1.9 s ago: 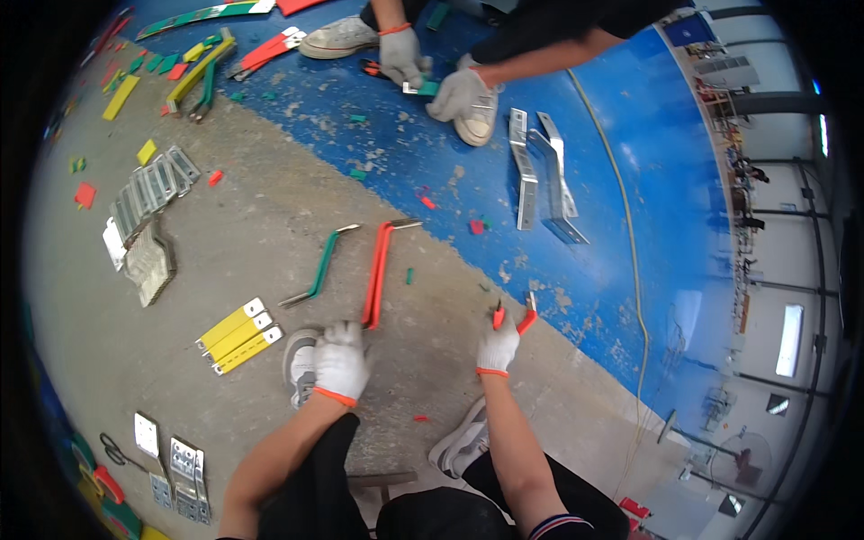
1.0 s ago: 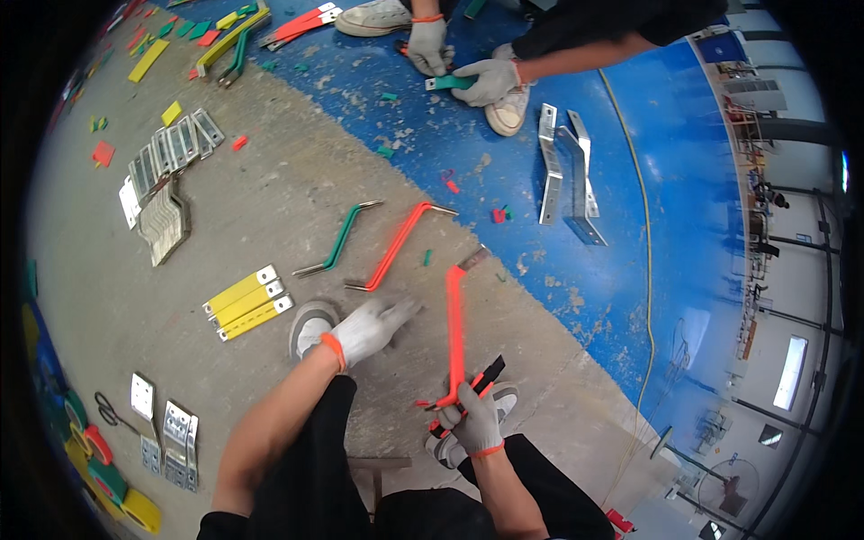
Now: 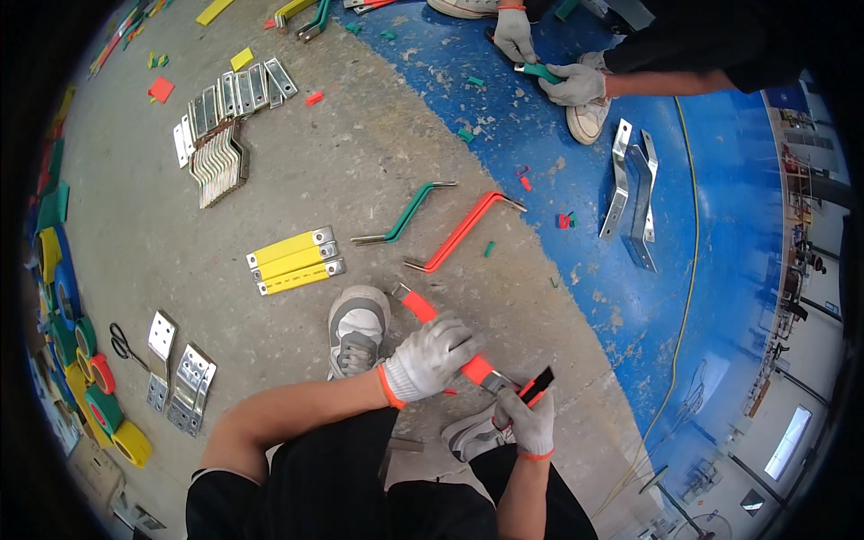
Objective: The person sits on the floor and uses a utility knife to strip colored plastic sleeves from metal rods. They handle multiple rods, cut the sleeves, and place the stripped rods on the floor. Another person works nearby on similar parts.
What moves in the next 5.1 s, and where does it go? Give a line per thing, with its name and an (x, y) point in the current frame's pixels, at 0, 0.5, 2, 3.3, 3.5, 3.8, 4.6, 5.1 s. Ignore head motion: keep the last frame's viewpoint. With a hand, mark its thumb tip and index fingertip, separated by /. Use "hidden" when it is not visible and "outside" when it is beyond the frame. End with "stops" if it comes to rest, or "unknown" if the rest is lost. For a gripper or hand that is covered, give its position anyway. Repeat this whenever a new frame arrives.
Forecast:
red-sleeved bent metal bar: (448, 340) (445, 332) (444, 330) (445, 329) (442, 327) (449, 304) (438, 363) (436, 367)
red and black utility knife: (532, 391) (519, 344) (470, 351) (466, 376) (465, 373) (480, 344) (486, 313) (483, 322)
left hand: (460, 358)/(478, 340) (453, 348)/(455, 334) (457, 339)/(448, 328) (453, 336)/(443, 327) (445, 341)/(446, 321) (453, 319)/(462, 292) (456, 329)/(453, 322) (450, 335)/(448, 327)
right hand: (502, 389)/(498, 388) (493, 346)/(488, 341) (473, 364)/(470, 368) (461, 384)/(465, 375) (462, 378)/(464, 372) (476, 350)/(481, 348) (476, 325)/(496, 317) (478, 336)/(496, 328)

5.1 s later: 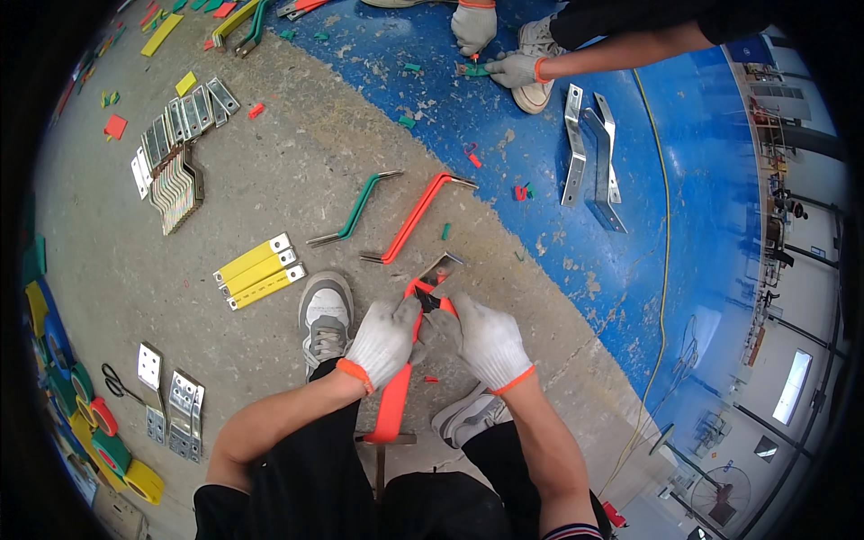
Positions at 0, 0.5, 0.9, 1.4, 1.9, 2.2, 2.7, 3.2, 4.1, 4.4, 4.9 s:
red-sleeved bent metal bar: (404, 356) (400, 359) (391, 363) (392, 365) (390, 366) (389, 365) (374, 358) (365, 356) (426, 319) (440, 334) (424, 347)
red and black utility knife: (444, 305) (492, 311) (465, 313) (462, 320) (465, 319) (465, 320) (476, 292) (469, 288) (490, 316) (516, 359) (575, 270)
left hand: (413, 323)/(410, 315) (419, 315)/(420, 335) (410, 325)/(414, 329) (412, 314)/(419, 332) (408, 323)/(412, 338) (412, 319)/(418, 334) (416, 308)/(429, 327) (409, 307)/(418, 328) (438, 312)/(422, 314) (465, 349)/(440, 329) (443, 363)/(420, 344)
right hand: (441, 320)/(459, 310) (485, 315)/(500, 314) (461, 326)/(478, 314) (461, 335)/(474, 318) (463, 335)/(480, 319) (462, 336)/(481, 320) (479, 292)/(492, 279) (447, 296)/(460, 290) (464, 302)/(469, 313) (498, 334)/(500, 336) (549, 265)/(552, 255)

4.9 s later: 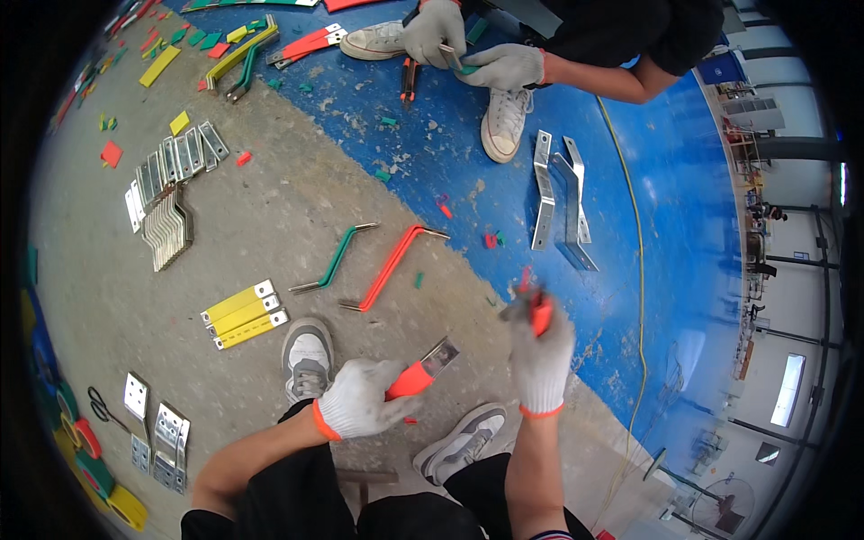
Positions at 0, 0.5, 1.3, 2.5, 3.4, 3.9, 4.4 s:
red-sleeved bent metal bar: (401, 387) (411, 379) (368, 393) (393, 400) (371, 386) (366, 386) (359, 381)
red and black utility knife: (540, 313) (476, 401) (481, 392) (509, 345) (431, 402) (423, 401) (428, 383)
left hand: (419, 402)/(397, 385) (424, 394)/(416, 376) (408, 401)/(405, 394) (420, 413)/(397, 400) (383, 399)/(383, 406) (387, 403)/(387, 403) (384, 389)/(376, 389)
right hand: (516, 310)/(518, 300) (444, 388)/(450, 363) (454, 401)/(459, 389) (497, 339)/(496, 342) (418, 421)/(430, 398) (404, 418)/(421, 401) (426, 396)/(434, 385)

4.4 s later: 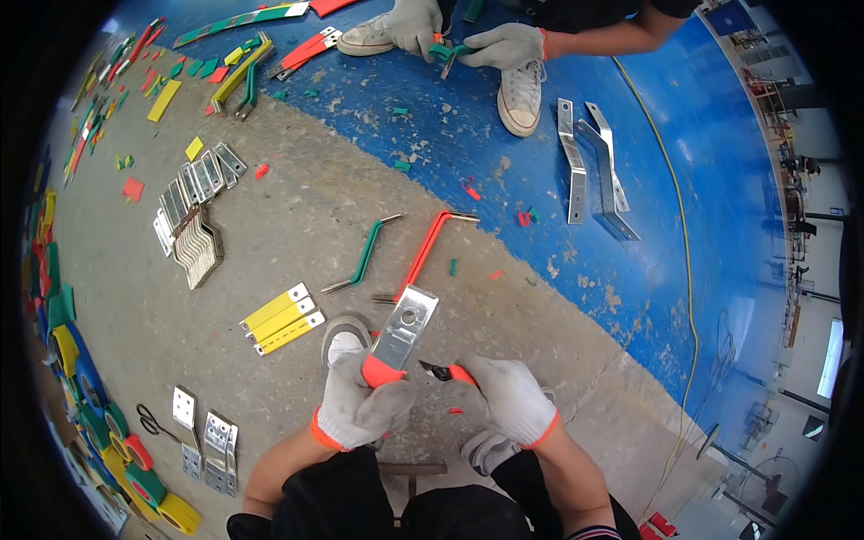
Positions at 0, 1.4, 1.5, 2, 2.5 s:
red-sleeved bent metal bar: (381, 377) (379, 374) (375, 377) (357, 370) (428, 376)
red and black utility knife: (456, 374) (493, 333) (474, 342) (437, 413) (491, 399)
left hand: (405, 383)/(400, 383) (343, 331)/(391, 375) (331, 318)/(381, 370) (275, 294)/(311, 336) (404, 346)/(415, 350)
right hand: (454, 387)/(464, 375) (463, 335)/(469, 328) (452, 338)/(452, 319) (419, 402)/(414, 420) (463, 415)/(465, 407)

